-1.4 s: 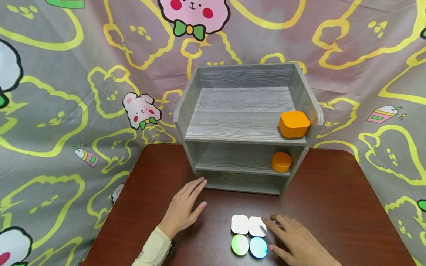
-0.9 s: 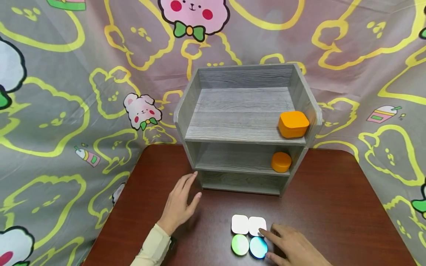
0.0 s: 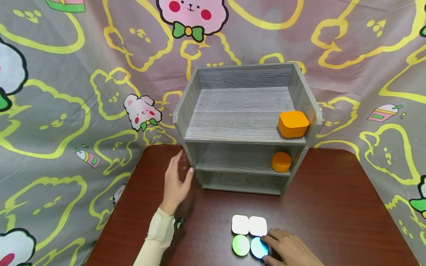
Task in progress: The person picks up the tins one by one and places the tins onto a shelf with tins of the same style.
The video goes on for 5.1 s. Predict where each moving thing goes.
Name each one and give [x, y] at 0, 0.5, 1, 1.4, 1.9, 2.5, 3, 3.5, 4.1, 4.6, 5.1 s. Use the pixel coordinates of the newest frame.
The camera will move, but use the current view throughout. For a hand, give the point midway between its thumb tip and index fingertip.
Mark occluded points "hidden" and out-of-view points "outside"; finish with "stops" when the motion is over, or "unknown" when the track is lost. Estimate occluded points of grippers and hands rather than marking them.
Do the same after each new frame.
blue round tin: [260, 248] [260, 247] [260, 248] [259, 249] [259, 247] [259, 245] [258, 232] [253, 208] [246, 186] [243, 172] [241, 162]
left hand: [187, 159] [188, 154] [190, 152] stops
right hand: [261, 251] [258, 250] [256, 250] [256, 252] [256, 250] [255, 248] [257, 234] [252, 210] [244, 187] [242, 173] [242, 164]

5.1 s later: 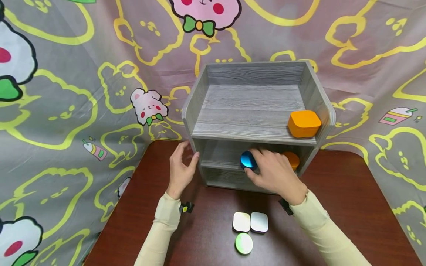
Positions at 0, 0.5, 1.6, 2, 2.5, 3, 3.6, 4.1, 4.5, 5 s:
right hand: [249, 163] [245, 156] [244, 151] [246, 154] [249, 174] [250, 196] [245, 230] [242, 243] [240, 246] [239, 247]

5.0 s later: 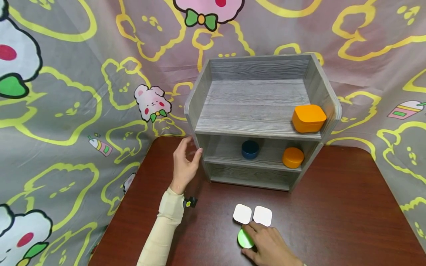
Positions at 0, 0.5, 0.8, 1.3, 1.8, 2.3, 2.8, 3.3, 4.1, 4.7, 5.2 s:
green round tin: [246, 238] [245, 240] [243, 242] [238, 232] [229, 215] [220, 189] [216, 164] [214, 154] [210, 149] stops
right hand: [242, 242] [242, 243] [240, 244] [234, 236] [224, 219] [217, 191] [213, 165] [213, 157] [209, 152] [209, 152] [213, 153]

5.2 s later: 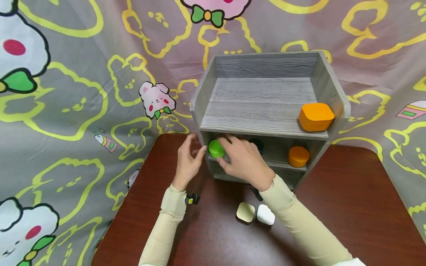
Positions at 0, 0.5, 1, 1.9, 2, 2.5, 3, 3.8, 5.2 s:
silver square tin: [266, 215] [266, 215] [266, 215] [266, 215] [266, 215] [266, 215] [266, 215] [267, 206] [254, 172]
right hand: [218, 151] [231, 164] [250, 185] [262, 206] [263, 209] [263, 217] [265, 218] [265, 208] [251, 174]

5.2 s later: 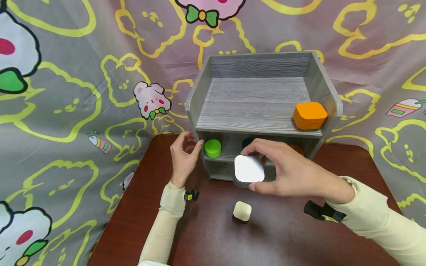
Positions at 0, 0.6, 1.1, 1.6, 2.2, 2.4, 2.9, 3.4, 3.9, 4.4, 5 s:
silver square tin: [249, 170] [250, 126] [251, 110] stops
right hand: [246, 173] [247, 128] [248, 111] [253, 109] [252, 109] [254, 103] [251, 100] [254, 141] [250, 169] [242, 189] [239, 204]

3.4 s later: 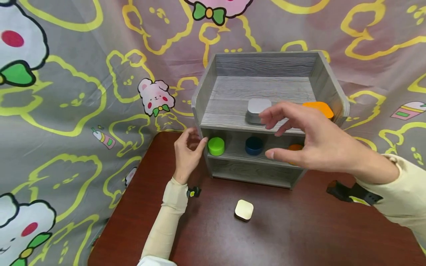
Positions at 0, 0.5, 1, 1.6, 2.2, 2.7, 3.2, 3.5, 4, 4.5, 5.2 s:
gold square tin: [244, 210] [244, 210] [244, 210] [244, 210] [244, 209] [244, 210] [245, 210] [246, 209] [242, 207] [238, 208] [233, 205]
right hand: [262, 138] [256, 167] [247, 187] [242, 202] [242, 212] [241, 212] [242, 212] [242, 210] [238, 210] [234, 211] [228, 209]

